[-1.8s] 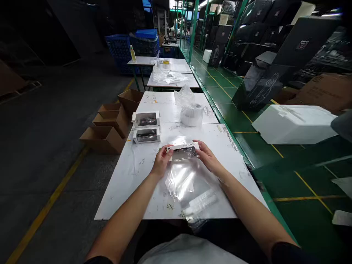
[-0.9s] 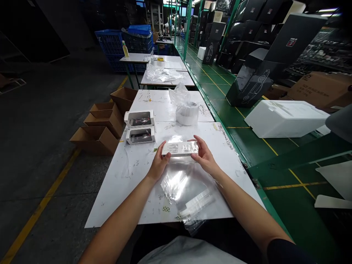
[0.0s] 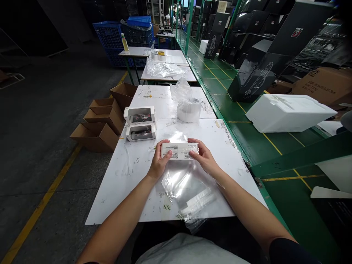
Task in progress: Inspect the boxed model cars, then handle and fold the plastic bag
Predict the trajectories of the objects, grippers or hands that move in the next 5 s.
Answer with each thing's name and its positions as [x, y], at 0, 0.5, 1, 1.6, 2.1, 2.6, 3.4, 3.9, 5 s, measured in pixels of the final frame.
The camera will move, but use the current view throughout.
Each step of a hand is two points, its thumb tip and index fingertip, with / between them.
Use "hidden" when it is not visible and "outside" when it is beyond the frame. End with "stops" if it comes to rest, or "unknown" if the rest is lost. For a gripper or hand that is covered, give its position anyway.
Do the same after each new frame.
white window box with model car: [180, 151] [181, 152] [172, 153] [176, 155] [173, 161] [175, 163] [176, 161] [176, 161] [169, 146]
left hand: [171, 151]/[169, 143] [173, 153]/[169, 144] [166, 146]/[169, 144] [160, 146]/[174, 145] [163, 146]/[181, 154] [168, 147]/[184, 156] [174, 149]/[183, 156] [174, 149]/[181, 153] [160, 146]/[162, 138]
right hand: [191, 151]/[189, 140] [191, 152]/[190, 142] [180, 170]/[177, 161] [182, 175]/[183, 143] [192, 181]/[189, 139] [183, 186]/[188, 139] [181, 187]/[184, 143] [180, 183]/[181, 143] [187, 152]/[187, 144]

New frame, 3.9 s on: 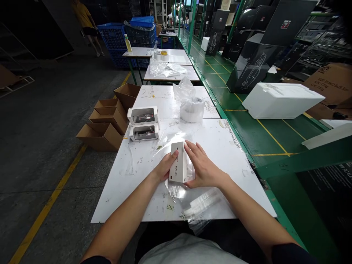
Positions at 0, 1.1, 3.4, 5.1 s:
white window box with model car: [179, 162] [172, 147] [183, 146] [183, 149]
left hand: [177, 150]/[184, 153] [164, 147]/[166, 139] unknown
right hand: [183, 184]/[184, 144] [190, 153]/[190, 145] [198, 148]/[199, 133] [197, 149]/[196, 137]

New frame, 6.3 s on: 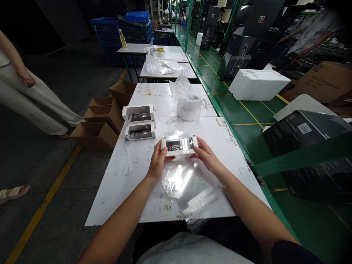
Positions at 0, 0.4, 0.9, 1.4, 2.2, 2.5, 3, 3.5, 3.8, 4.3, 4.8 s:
white window box with model car: [179, 146] [179, 147] [179, 149] [180, 151] [178, 150] [179, 148] [178, 148] [179, 149] [181, 151] [183, 156] [179, 150]
left hand: [167, 147]/[166, 138] [166, 148]/[166, 141] [162, 149]/[161, 138] [164, 155]/[163, 143] [159, 152]/[161, 142] [167, 151]/[162, 138] [164, 148]/[162, 138] [164, 150]/[164, 141] [172, 158]/[165, 140] [173, 164]/[171, 147] [170, 161]/[162, 141]
right hand: [194, 146]/[192, 136] [195, 147]/[192, 137] [195, 150]/[194, 135] [198, 147]/[193, 138] [194, 151]/[191, 138] [195, 148]/[193, 135] [193, 149]/[190, 138] [194, 150]/[192, 136] [196, 148]/[192, 138] [197, 147]/[191, 146] [198, 153]/[195, 133]

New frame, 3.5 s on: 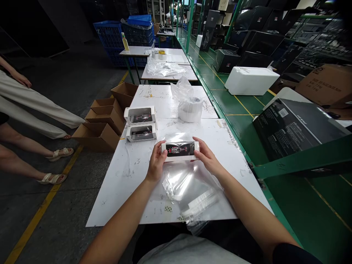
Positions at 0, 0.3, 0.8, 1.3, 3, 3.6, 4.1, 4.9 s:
white window box with model car: [180, 150] [182, 152] [184, 157] [180, 152] [179, 151] [181, 149] [182, 150] [181, 145]
left hand: [166, 151]/[165, 142] [173, 159]/[167, 141] [175, 165]/[172, 148] [172, 162]/[163, 142] [163, 146]/[165, 141] [167, 147]/[169, 143] [172, 152]/[170, 145] [182, 164]/[168, 144]
right hand: [195, 151]/[193, 137] [197, 149]/[193, 139] [198, 148]/[192, 147] [199, 154]/[196, 134] [192, 151]/[190, 139] [196, 144]/[192, 142] [196, 146]/[192, 142] [190, 146]/[195, 138]

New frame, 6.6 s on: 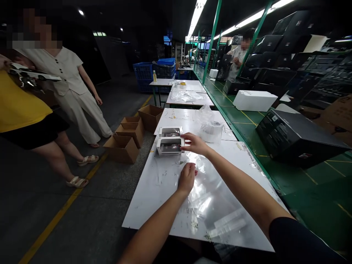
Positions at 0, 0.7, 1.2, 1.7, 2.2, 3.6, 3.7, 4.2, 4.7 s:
clear plastic bags: [212, 205] [212, 205] [212, 205] [210, 199] [210, 198] [207, 194] [210, 195] [211, 199] [213, 201]
left hand: [192, 164]/[195, 166] [202, 169]/[193, 158] [185, 158]/[184, 159] [188, 161]/[187, 162] [193, 163]/[192, 165] [156, 166]/[160, 167] [156, 166]/[161, 167] [157, 164]/[158, 166] [189, 179]/[190, 172]
right hand: [180, 149]/[178, 137] [207, 133]/[196, 135] [207, 164]/[201, 155] [192, 173]/[196, 163] [218, 171]/[216, 169] [214, 175]/[210, 156] [214, 175]/[208, 156] [211, 176]/[208, 175] [210, 183]/[211, 179]

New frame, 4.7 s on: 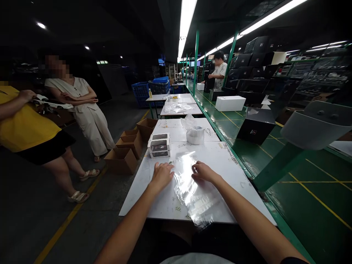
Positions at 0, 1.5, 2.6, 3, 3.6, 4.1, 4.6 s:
white window box with model car: [159, 147] [159, 147] [159, 147] [159, 147] [189, 153] stops
left hand: [173, 172]/[175, 167] [190, 167]/[192, 168] [194, 173]/[191, 169] [194, 175]/[192, 167] [181, 159]/[182, 157] [184, 152]/[182, 155] [183, 151]/[181, 154]
right hand: [193, 176]/[194, 173] [192, 172]/[192, 167] [190, 163]/[188, 158] [170, 151]/[165, 142] [199, 163]/[199, 150] [201, 164]/[199, 152] [201, 161]/[201, 150]

